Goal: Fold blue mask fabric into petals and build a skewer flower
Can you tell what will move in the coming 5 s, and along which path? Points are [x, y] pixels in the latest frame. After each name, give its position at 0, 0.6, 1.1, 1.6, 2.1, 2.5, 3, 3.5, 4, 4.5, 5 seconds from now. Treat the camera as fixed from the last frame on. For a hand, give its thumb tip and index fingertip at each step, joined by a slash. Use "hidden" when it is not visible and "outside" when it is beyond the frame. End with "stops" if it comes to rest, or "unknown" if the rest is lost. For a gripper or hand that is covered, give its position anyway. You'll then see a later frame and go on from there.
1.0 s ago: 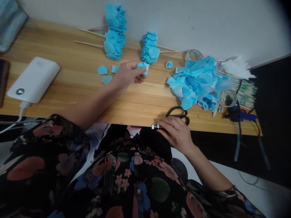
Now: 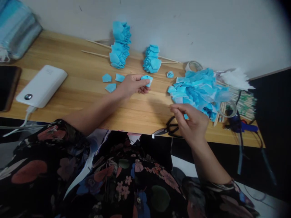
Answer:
small white tape piece: [171, 107] [155, 80] [154, 81] hidden hidden hidden hidden hidden hidden hidden [155, 85]
left hand: [151, 80]/[148, 84] [153, 83]/[152, 85] [154, 84]/[153, 87] [153, 84]/[152, 86] [150, 83]/[150, 86] [148, 81]/[149, 83] [146, 79]/[149, 82] [149, 81]/[151, 83] [151, 82]/[152, 83] [152, 86]/[154, 83] [151, 90]/[155, 79]
right hand: [172, 109]/[168, 109] [158, 82]/[154, 84] [156, 82]/[153, 85] [154, 83]/[152, 87] [152, 84]/[148, 87] [150, 84]/[148, 86] [152, 115]/[135, 111] unknown

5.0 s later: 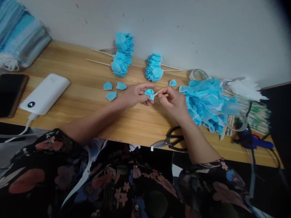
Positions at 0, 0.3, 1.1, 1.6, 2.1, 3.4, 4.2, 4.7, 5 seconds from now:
blue mask-fabric petal: [150, 94] [151, 96] [152, 94] [152, 95] [153, 96] [155, 97] [159, 94] stops
small white tape piece: [156, 94] [157, 93] [162, 90] [161, 90] [161, 90] [165, 93] stops
left hand: [151, 99]/[157, 88] [151, 97]/[156, 84] [155, 91]/[155, 83] [155, 93]/[150, 92] [152, 94]/[152, 94] [155, 97]/[154, 91] [148, 99]/[153, 96] [154, 101]/[154, 98] [156, 102]/[156, 95]
right hand: [157, 94]/[158, 97] [156, 93]/[158, 96] [161, 90]/[162, 92] [162, 89]/[160, 93] [165, 87]/[162, 88] [155, 97]/[154, 85] [157, 95]/[157, 83] [155, 97]/[156, 83] [154, 97]/[156, 83]

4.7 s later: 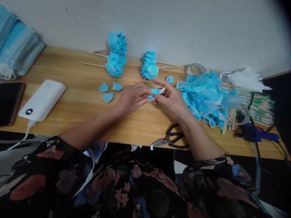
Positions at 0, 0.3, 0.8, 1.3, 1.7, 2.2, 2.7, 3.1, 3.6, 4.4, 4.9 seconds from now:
blue mask-fabric petal: [155, 93] [153, 94] [154, 93] [155, 92] [156, 91] [155, 92] [154, 92] [152, 92] [150, 91] [148, 92] [148, 92]
left hand: [151, 100]/[150, 97] [152, 100]/[153, 93] [153, 99]/[148, 105] [151, 100]/[148, 93] [146, 98]/[152, 99] [152, 97]/[150, 99] [155, 98]/[151, 94] [150, 97]/[146, 99] [148, 95]/[144, 97] [148, 97]/[145, 99] [148, 98]/[147, 99]
right hand: [151, 96]/[152, 81] [151, 96]/[152, 81] [151, 95]/[152, 80] [152, 94]/[153, 79] [153, 94]/[153, 79] [152, 94]/[153, 79] [151, 94]/[152, 79] [152, 93]/[152, 80] [160, 86]/[159, 80] [155, 95]/[152, 83] [154, 96]/[148, 85]

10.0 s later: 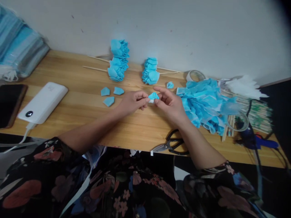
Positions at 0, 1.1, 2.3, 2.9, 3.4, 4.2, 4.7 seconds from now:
blue mask-fabric petal: [153, 97] [152, 97] [152, 99] [149, 96] [149, 93] stops
small white tape piece: [152, 153] [152, 153] [152, 153] [152, 153] [152, 153] [159, 141] [157, 91]
left hand: [149, 99]/[146, 103] [148, 98]/[144, 103] [149, 102]/[145, 104] [147, 98]/[145, 100] [149, 95]/[144, 97] [148, 94]/[145, 98] [148, 94]/[145, 99]
right hand: [153, 99]/[151, 88] [154, 99]/[151, 88] [155, 96]/[152, 88] [164, 91]/[159, 83] [157, 155]/[151, 151] [162, 138]/[160, 140] [159, 92]/[156, 95]

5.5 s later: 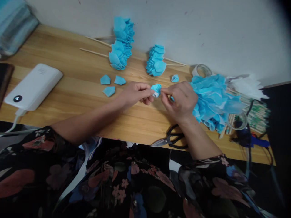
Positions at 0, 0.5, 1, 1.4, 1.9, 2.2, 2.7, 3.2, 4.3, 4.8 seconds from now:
blue mask-fabric petal: [156, 90] [155, 91] [154, 91] [153, 92] [156, 88] [157, 89] [156, 90] [156, 93] [155, 95] [143, 78]
left hand: [155, 92]/[152, 97] [155, 93]/[152, 97] [155, 91]/[152, 96] [155, 91]/[151, 96] [154, 89]/[151, 95] [154, 91]/[150, 96] [157, 96]/[151, 97] [156, 98]/[150, 99] [153, 95]/[149, 94] [136, 82]/[137, 83]
right hand: [162, 91]/[160, 95] [161, 91]/[158, 94] [159, 91]/[155, 92] [160, 91]/[153, 91] [164, 88]/[162, 72] [156, 93]/[156, 76] [155, 94]/[154, 79] [155, 93]/[154, 81] [155, 93]/[153, 87] [198, 68]/[199, 61]

